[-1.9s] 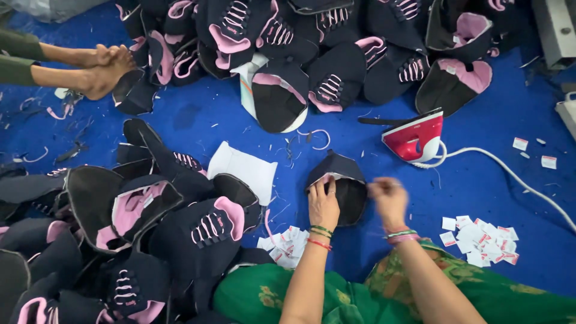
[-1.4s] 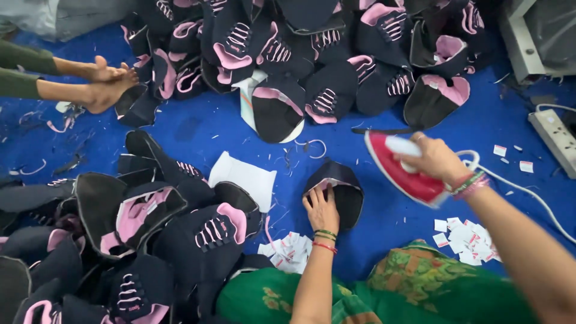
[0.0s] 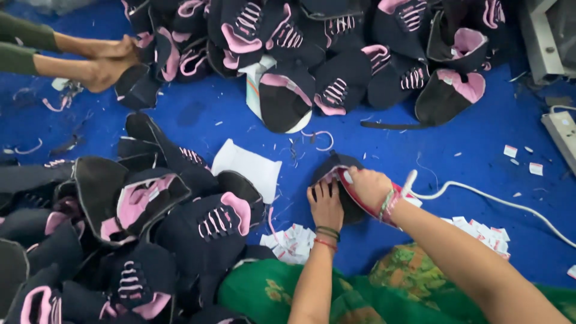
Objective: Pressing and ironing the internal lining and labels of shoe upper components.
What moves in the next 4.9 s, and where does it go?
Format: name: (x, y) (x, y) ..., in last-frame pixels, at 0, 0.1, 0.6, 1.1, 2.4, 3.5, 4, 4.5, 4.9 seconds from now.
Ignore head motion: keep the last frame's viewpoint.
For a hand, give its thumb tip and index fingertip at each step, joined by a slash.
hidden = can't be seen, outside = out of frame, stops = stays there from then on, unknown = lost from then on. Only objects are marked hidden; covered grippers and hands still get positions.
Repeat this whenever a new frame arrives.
red and white electric iron: (371, 195) (373, 196) (369, 195) (367, 197) (374, 202) (377, 202) (376, 197) (361, 198) (410, 216)
navy shoe upper with pink lining: (337, 184) (338, 186) (336, 185) (342, 187) (344, 189) (345, 189) (344, 187) (341, 195) (332, 207)
left hand: (336, 197)/(333, 178) (335, 197)/(332, 179) (333, 199)/(318, 182) (332, 201)/(318, 180) (331, 201)/(324, 177) (334, 200)/(338, 174) (330, 200)/(333, 180) (330, 204)/(326, 190) (310, 198)/(317, 187)
right hand: (351, 181)/(355, 173) (350, 184)/(356, 176) (348, 183)/(355, 168) (349, 192)/(351, 175) (353, 193)/(362, 182) (355, 191)/(364, 182) (357, 186)/(362, 177) (342, 180)/(347, 175) (394, 211)/(396, 189)

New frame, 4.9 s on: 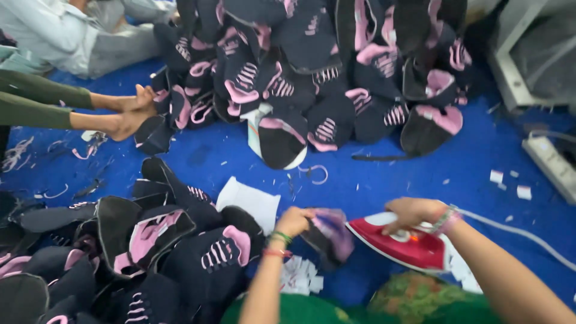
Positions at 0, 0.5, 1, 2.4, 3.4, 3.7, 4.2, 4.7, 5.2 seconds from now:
red and white electric iron: (400, 239) (385, 169) (406, 190) (398, 179) stops
navy shoe upper with pink lining: (328, 234) (267, 122) (200, 143) (351, 237) hidden hidden hidden hidden hidden
navy shoe upper with pink lining and white label: (142, 236) (142, 236) (142, 236) (142, 236) (326, 193) (352, 203) (343, 226) hidden hidden
navy shoe upper with pink lining and laces: (209, 259) (209, 259) (209, 259) (209, 259) (209, 259) (209, 259) (209, 259) (223, 262) (323, 195)
left hand: (307, 225)/(313, 215) (274, 128)/(252, 104) (207, 168)/(210, 154) (275, 230)/(283, 216) (329, 248)/(330, 231) (317, 247)/(322, 239) (334, 242)/(331, 225) (204, 245)/(181, 233) (316, 241)/(318, 229)
right hand: (384, 235)/(386, 214) (388, 171)/(401, 163) (404, 203)/(413, 192) (365, 223)/(358, 199) (358, 222)/(342, 201) (370, 223)/(365, 206) (363, 230)/(361, 220) unknown

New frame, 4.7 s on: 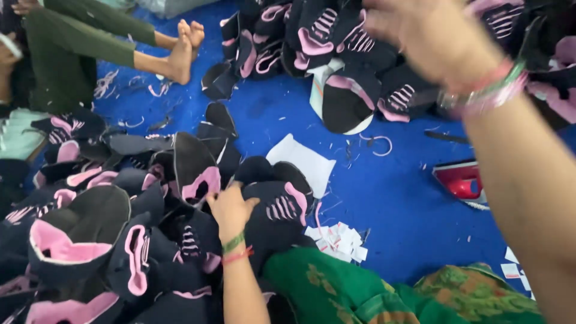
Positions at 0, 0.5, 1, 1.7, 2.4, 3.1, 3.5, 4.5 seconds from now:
navy shoe upper with pink lining and laces: (270, 214) (382, 172) (398, 210) (387, 203) (391, 209) (394, 207) (394, 206) (392, 196)
small white label: hidden hidden hidden hidden (410, 225) (385, 197) hidden hidden
left hand: (255, 196)/(237, 180) (366, 219)/(372, 207) (333, 195)/(335, 190) (400, 230)/(398, 202) (389, 216)/(394, 211) (382, 195)/(387, 190) (391, 193)/(392, 192) (383, 199)/(387, 184)

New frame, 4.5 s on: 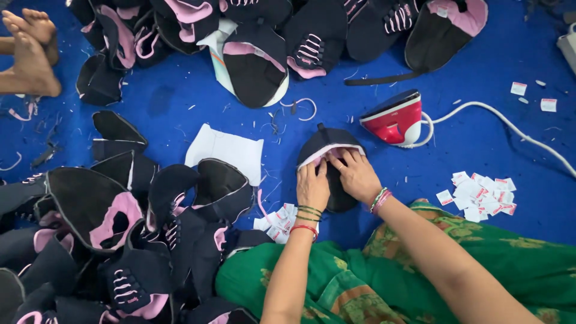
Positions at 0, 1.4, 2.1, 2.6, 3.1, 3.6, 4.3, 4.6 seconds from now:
red and white electric iron: (396, 121) (394, 133) (363, 172) (363, 174) (357, 170) (366, 171) stops
left hand: (323, 174)/(323, 157) (325, 170)/(325, 152) (323, 171)/(321, 152) (318, 174)/(317, 156) (329, 176)/(311, 158) stops
right hand: (343, 173)/(330, 154) (392, 132)/(412, 120) (336, 160)/(344, 142) (337, 163)/(348, 150) (329, 163)/(336, 145) (340, 165)/(347, 147) (342, 174)/(340, 151) (338, 162)/(345, 146)

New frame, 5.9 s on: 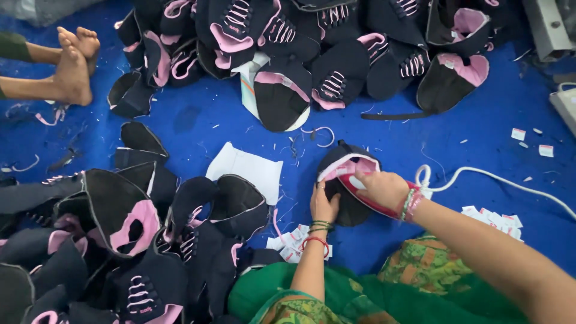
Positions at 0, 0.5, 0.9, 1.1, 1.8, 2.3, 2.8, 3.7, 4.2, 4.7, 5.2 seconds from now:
red and white electric iron: (378, 191) (372, 181) (397, 186) (422, 190) (410, 141) stops
navy shoe upper with pink lining and laces: (347, 184) (345, 183) (345, 183) (347, 183) (344, 183) (340, 183) outside hidden hidden hidden hidden
navy shoe upper with pink lining: (239, 205) (239, 205) (239, 205) (239, 205) (239, 205) (239, 205) (236, 199) (335, 184) (345, 192) stops
small white label: hidden hidden hidden hidden hidden hidden hidden hidden hidden (293, 210) (314, 196)
left hand: (338, 195)/(323, 176) (339, 195)/(324, 177) (332, 193)/(323, 176) (337, 192)/(333, 177) (337, 174)/(336, 168) (338, 187)/(336, 178) (265, 205)/(249, 184) (291, 182)/(301, 184) (291, 220)/(289, 216) (292, 211)/(286, 211) (340, 182)/(347, 178)
right hand: (356, 190)/(356, 171) (344, 173)/(351, 160) (369, 179)/(377, 167) (401, 174)/(419, 161) (402, 154)/(416, 148) (354, 187)/(368, 180) (308, 29)/(303, 18) (358, 195)/(355, 192) (370, 195)/(375, 189) (339, 215)/(340, 189) (340, 216)/(341, 194)

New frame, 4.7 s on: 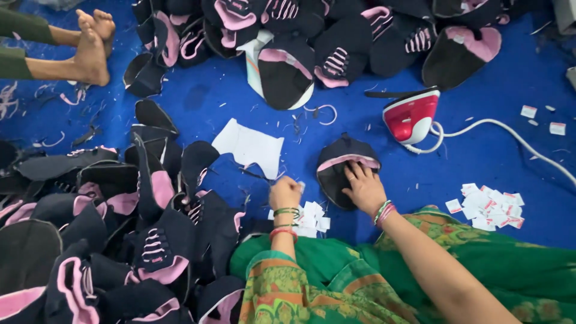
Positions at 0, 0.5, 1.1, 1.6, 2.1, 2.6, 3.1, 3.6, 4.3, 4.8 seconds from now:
red and white electric iron: (411, 117) (411, 117) (411, 117) (411, 117) (411, 117) (411, 117) (412, 121) (404, 172) (376, 164) (376, 170)
small white label: (300, 186) (321, 174) (347, 158) hidden hidden hidden hidden hidden hidden hidden
left hand: (298, 187)/(293, 187) (345, 159)/(353, 155) (343, 151)/(346, 150) (339, 174)/(341, 157) (342, 173)/(343, 154) (343, 172)/(341, 153) (345, 171)/(344, 153) (347, 169)/(345, 152) (349, 170)/(344, 151) (351, 172)/(346, 153)
right hand: (345, 192)/(346, 167) (345, 193)/(347, 172) (343, 194)/(349, 161) (344, 192)/(347, 159) (348, 183)/(348, 151) (348, 183)/(348, 152) (403, 144)/(424, 136) (384, 165)/(396, 143) (357, 158)/(365, 147) (355, 158)/(365, 146)

